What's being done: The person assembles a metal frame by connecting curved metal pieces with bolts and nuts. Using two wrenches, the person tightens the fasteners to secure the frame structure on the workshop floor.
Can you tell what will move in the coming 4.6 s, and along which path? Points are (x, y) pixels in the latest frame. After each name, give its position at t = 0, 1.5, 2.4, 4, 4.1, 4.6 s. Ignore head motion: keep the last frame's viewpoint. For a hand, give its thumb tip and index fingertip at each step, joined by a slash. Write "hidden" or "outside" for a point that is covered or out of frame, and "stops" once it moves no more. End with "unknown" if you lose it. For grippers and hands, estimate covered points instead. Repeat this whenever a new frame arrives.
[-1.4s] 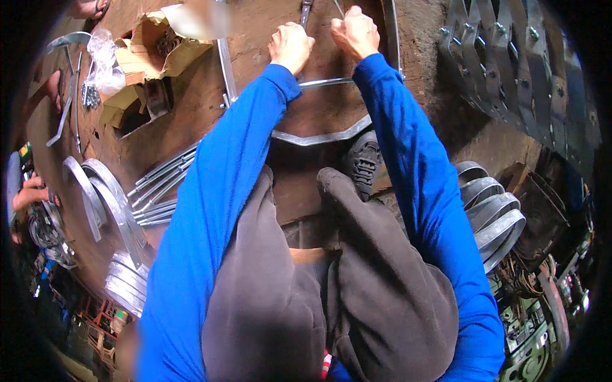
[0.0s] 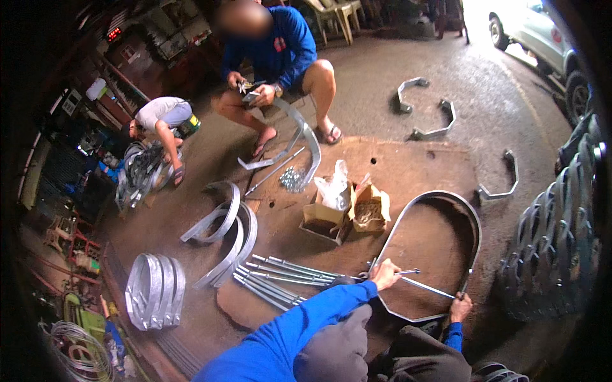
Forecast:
D-shaped metal frame with cross rod: (427, 256) (423, 259) (425, 265) (441, 279) (441, 279) (407, 273)
combination wrench with ring end: (398, 273) (354, 261) (352, 256) (323, 256) (310, 262) (329, 269)
double open-end wrench: (463, 296) (464, 318) (466, 310) (456, 306) (453, 308) (447, 317)
left hand: (398, 276)/(397, 272) (365, 263)/(360, 273) (361, 260)/(359, 263) (334, 249)/(333, 250) (312, 271)/(318, 264) (337, 271)/(338, 271)
right hand: (458, 293)/(459, 297) (457, 319)/(454, 319) (457, 309)/(451, 314) (461, 298)/(456, 299) (458, 302)/(453, 305) (434, 318)/(443, 318)

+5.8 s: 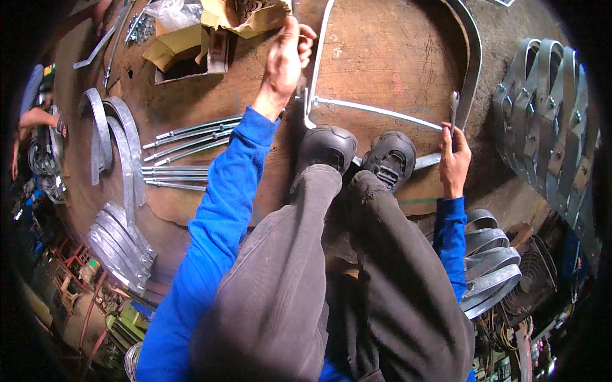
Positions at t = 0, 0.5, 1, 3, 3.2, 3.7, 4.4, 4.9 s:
combination wrench with ring end: (295, 38) (272, 95) (289, 91) (284, 88) (263, 61) (286, 51) (285, 99) (282, 100)
double open-end wrench: (453, 122) (389, 81) (335, 101) (343, 103) (378, 75) (364, 100) (329, 132) (363, 86)
left hand: (288, 22)/(313, 37) (288, 86)/(289, 90) (305, 95)/(304, 99) (299, 87)/(301, 94) (266, 60)/(288, 71) (279, 41)/(303, 52) (264, 94)/(299, 103) (269, 108)/(306, 97)
right hand: (448, 130)/(445, 127) (384, 90)/(393, 86) (333, 106)/(327, 93) (335, 108)/(333, 94) (365, 75)/(363, 80) (368, 88)/(353, 95) (322, 125)/(324, 118) (373, 67)/(362, 86)

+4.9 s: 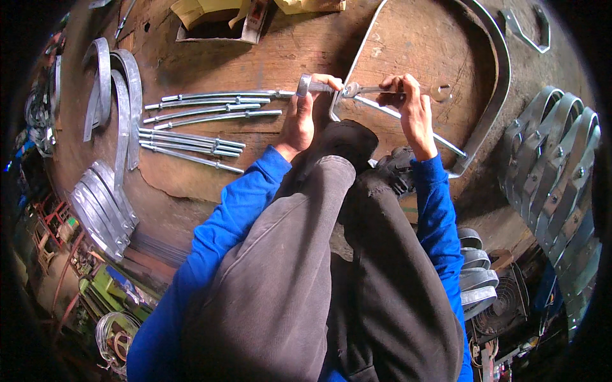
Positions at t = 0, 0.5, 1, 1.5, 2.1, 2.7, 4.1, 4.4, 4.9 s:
combination wrench with ring end: (314, 87) (315, 87) (312, 84) (309, 133) (311, 134) (313, 135) (311, 131) stops
double open-end wrench: (394, 91) (399, 99) (353, 114) (374, 124) (367, 128) (386, 68) (394, 105) (393, 97) (368, 132)
left hand: (302, 93)/(336, 89) (304, 94)/(336, 89) (301, 92)/(335, 87) (330, 127)/(326, 125) (325, 138)/(324, 133) (332, 127)/(326, 126) (329, 120)/(323, 127) (328, 121)/(325, 122) (330, 121)/(328, 122)
right hand: (409, 76)/(393, 91) (422, 92)/(403, 95) (339, 114)/(347, 112) (367, 114)/(362, 114) (360, 118)/(357, 118) (386, 52)/(374, 72) (401, 90)/(382, 106) (395, 81)/(379, 99) (359, 122)/(356, 123)

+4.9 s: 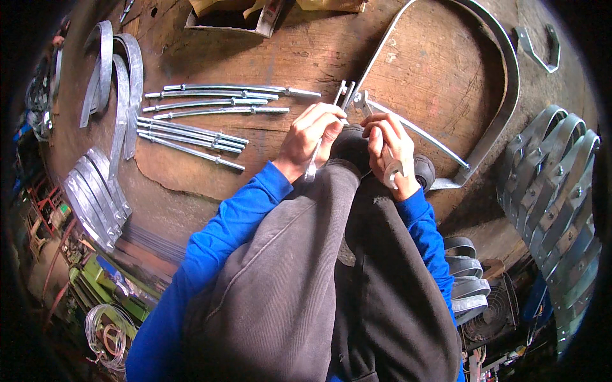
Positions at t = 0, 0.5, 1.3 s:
combination wrench with ring end: (322, 132) (323, 132) (366, 48)
double open-end wrench: (380, 138) (375, 130) (385, 123)
left hand: (342, 124)/(339, 125) (343, 122)/(339, 123) (395, 25)/(365, 52)
right hand: (372, 128)/(369, 129) (364, 122)/(365, 122) (377, 111)/(373, 118)

